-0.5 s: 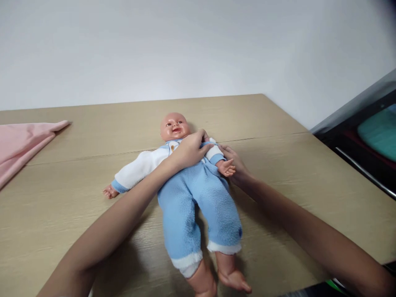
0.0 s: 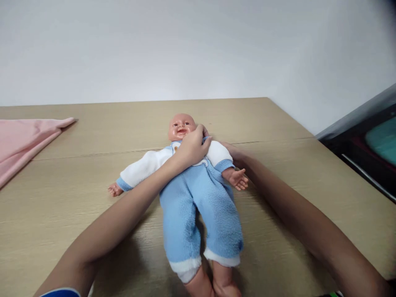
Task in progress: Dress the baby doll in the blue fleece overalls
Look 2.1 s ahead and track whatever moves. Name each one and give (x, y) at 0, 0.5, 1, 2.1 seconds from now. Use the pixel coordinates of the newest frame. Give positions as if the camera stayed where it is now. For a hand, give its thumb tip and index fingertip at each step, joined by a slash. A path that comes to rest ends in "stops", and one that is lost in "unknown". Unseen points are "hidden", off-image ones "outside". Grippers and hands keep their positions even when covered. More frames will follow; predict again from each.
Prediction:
left hand: (209, 138)/(207, 139) (200, 139)/(205, 136) (204, 141)/(207, 137) (165, 171)/(161, 175)

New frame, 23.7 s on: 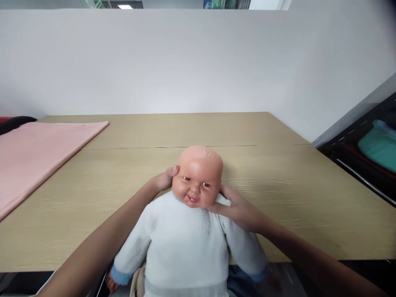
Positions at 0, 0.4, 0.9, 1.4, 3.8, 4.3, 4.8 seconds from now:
baby doll in white outfit: (187, 256) (192, 220) (193, 192) (189, 168) (187, 162) stops
blue fleece overalls: hidden hidden hidden hidden hidden (201, 277) (226, 294)
left hand: (177, 163)/(198, 175) (180, 147)/(195, 153) (185, 136)/(199, 146) (181, 120)/(192, 124) (150, 188)/(154, 179) (192, 258)/(195, 250) (208, 269)/(208, 252)
right hand: (203, 204)/(199, 186) (204, 175)/(200, 171) (219, 171)/(213, 161) (223, 163)/(219, 152) unknown

